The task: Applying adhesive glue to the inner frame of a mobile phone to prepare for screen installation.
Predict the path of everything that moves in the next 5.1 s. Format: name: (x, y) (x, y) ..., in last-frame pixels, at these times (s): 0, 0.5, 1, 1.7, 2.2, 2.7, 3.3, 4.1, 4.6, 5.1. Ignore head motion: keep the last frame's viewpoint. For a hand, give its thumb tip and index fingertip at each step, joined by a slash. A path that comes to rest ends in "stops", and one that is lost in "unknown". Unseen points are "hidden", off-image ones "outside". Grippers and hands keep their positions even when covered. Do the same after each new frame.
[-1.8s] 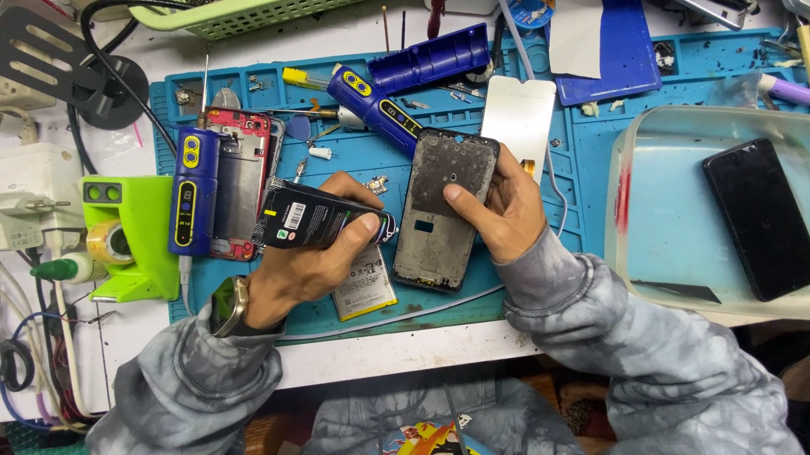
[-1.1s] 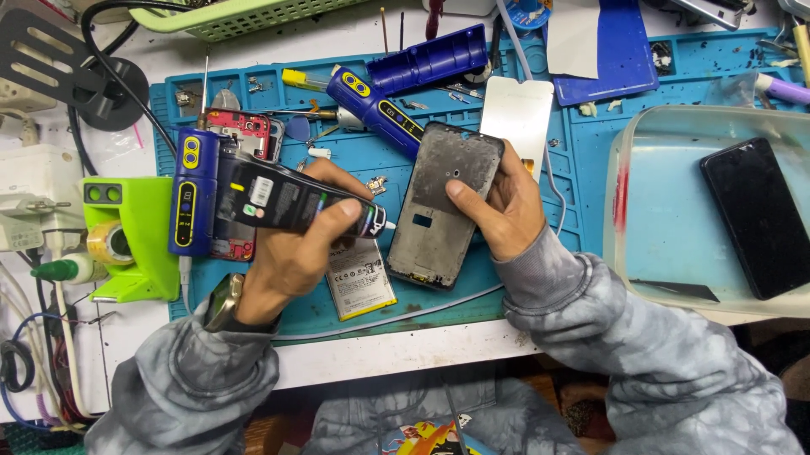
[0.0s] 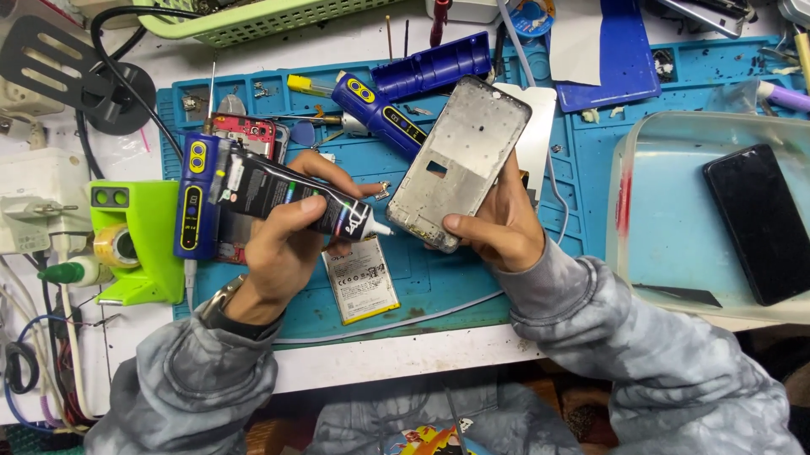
black glue tube with white nozzle: (299, 198) (278, 166) (296, 194) (298, 194) stops
grey metal phone frame with black rim: (458, 163) (489, 135) stops
left hand: (322, 200)/(351, 193) (338, 183)/(343, 165) (362, 202)/(360, 186) (364, 202)/(364, 186) (365, 203)/(365, 186) (367, 204)/(367, 187) (362, 201)/(362, 183) stops
right hand: (449, 222)/(481, 125) (457, 204)/(497, 128) (457, 208)/(508, 127) (458, 208)/(507, 129) (458, 209)/(507, 127) (458, 208)/(509, 128) (459, 207)/(510, 126) (458, 207)/(508, 126) stops

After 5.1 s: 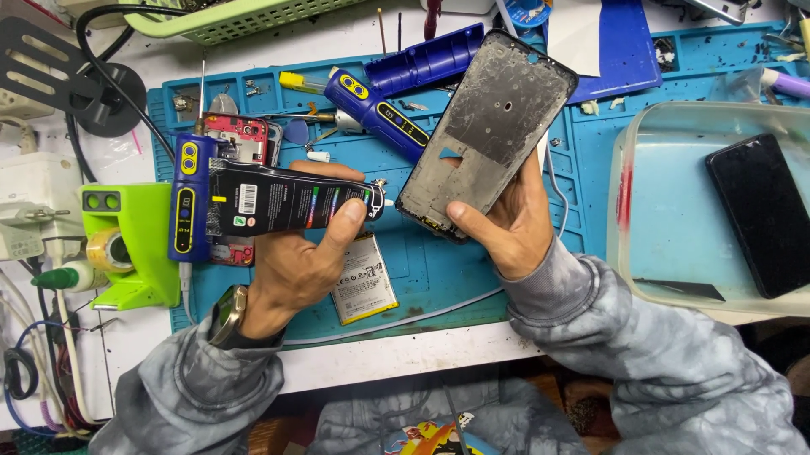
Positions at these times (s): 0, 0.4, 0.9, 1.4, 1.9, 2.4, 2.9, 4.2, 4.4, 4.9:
black glue tube with white nozzle: (292, 201) (291, 202) (297, 203) (296, 204) (297, 206) (301, 209) (301, 206) (333, 259) stops
grey metal phone frame with black rim: (486, 133) (485, 134) (483, 136) (483, 136) (482, 138) (480, 139) (481, 139) (520, 132) stops
left hand: (355, 202)/(355, 180) (357, 202)/(355, 178) (360, 203)/(360, 177) (361, 203)/(361, 178) (362, 205)/(361, 179) (363, 207)/(362, 179) (364, 209)/(361, 188) (392, 244)/(384, 214) stops
right hand: (454, 205)/(499, 120) (453, 206)/(497, 122) (452, 207)/(493, 123) (453, 207)/(494, 123) (452, 207)/(492, 124) (451, 208)/(492, 123) (452, 208)/(493, 121) (459, 207)/(537, 130) stops

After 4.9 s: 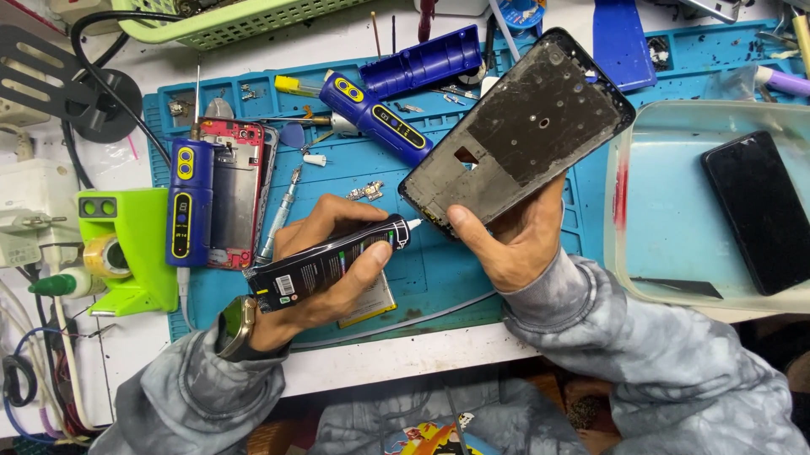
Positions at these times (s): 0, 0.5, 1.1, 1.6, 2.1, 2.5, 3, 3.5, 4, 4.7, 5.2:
black glue tube with white nozzle: (329, 264) (327, 263) (328, 264) (328, 266) (321, 263) (316, 259) (317, 258) (314, 258) (291, 251) (347, 276) (358, 277)
grey metal phone frame with black rim: (516, 133) (516, 133) (516, 134) (515, 132) (515, 133) (516, 133) (515, 133) (515, 133) (513, 134) (495, 125) (502, 126)
left hand: (386, 247)/(380, 218) (383, 246)/(378, 216) (382, 244)/(375, 216) (381, 244)/(374, 215) (375, 239)/(366, 209) (371, 235)/(358, 204) (371, 234)/(359, 203) (370, 234)/(356, 204) (353, 219)/(335, 190) (407, 266)/(403, 233) (413, 268)/(412, 236)
right hand: (456, 208)/(528, 131) (455, 207)/(529, 132) (456, 208)/(530, 131) (456, 208)/(531, 131) (455, 209)/(532, 130) (457, 208)/(534, 130) (457, 207)/(532, 129) (455, 208)/(535, 130) (456, 207)/(533, 128) (451, 201)/(490, 128) (449, 206)/(493, 134)

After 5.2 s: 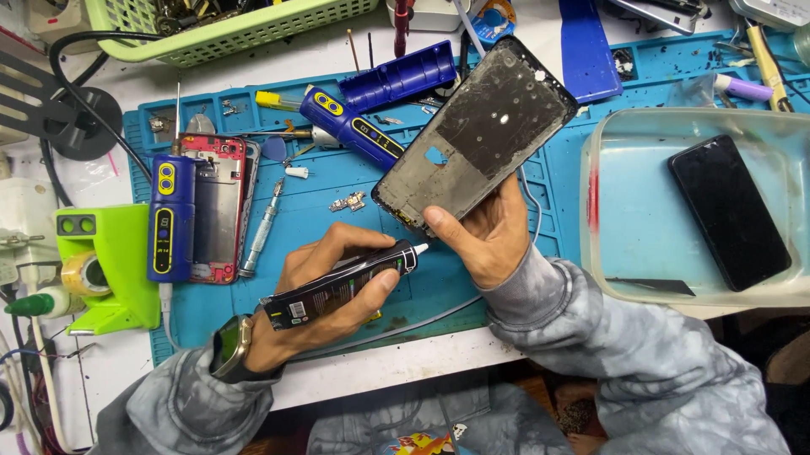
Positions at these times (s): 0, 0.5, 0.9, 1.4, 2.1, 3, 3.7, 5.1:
black glue tube with white nozzle: (338, 286) (333, 286) (334, 288) (336, 288) (332, 287) (329, 288) (325, 286) (283, 235)
grey metal phone frame with black rim: (475, 135) (478, 135) (479, 135) (478, 136) (481, 137) (481, 137) (482, 134) (449, 145)
left hand: (392, 275)/(391, 243) (386, 273)/(385, 242) (387, 274)/(386, 243) (389, 274)/(387, 242) (383, 267)/(380, 238) (379, 261)/(373, 232) (374, 256)/(366, 230) (309, 235)/(329, 220)
right hand: (427, 213)/(467, 144) (428, 215)/(471, 142) (428, 213)/(472, 142) (430, 213)/(474, 142) (431, 212)/(476, 140) (431, 212)/(475, 141) (433, 212)/(476, 141) (441, 236)/(466, 133)

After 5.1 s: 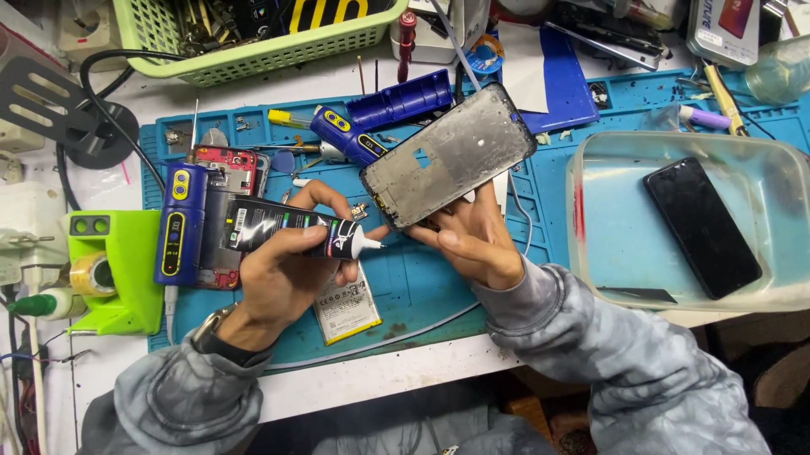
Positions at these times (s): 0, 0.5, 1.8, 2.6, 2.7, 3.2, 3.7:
black glue tube with white nozzle: (297, 231) (283, 230) (242, 215) (243, 214) (250, 210) (246, 184) (250, 153)
grey metal phone frame with black rim: (448, 157) (460, 156) (414, 184) (410, 230) (408, 237) (408, 233) (402, 228)
left hand: (323, 232)/(339, 220) (310, 229)/(329, 219) (262, 209)/(286, 192) (280, 223)/(309, 196) (285, 213)/(306, 186) (298, 183)/(301, 164) (284, 167)/(291, 184)
right hand: (442, 238)/(463, 147) (471, 231)/(473, 143) (493, 224)/(441, 174) (451, 212)/(388, 202) (449, 216)/(390, 198) (448, 211)/(396, 191) (457, 213)/(390, 197)

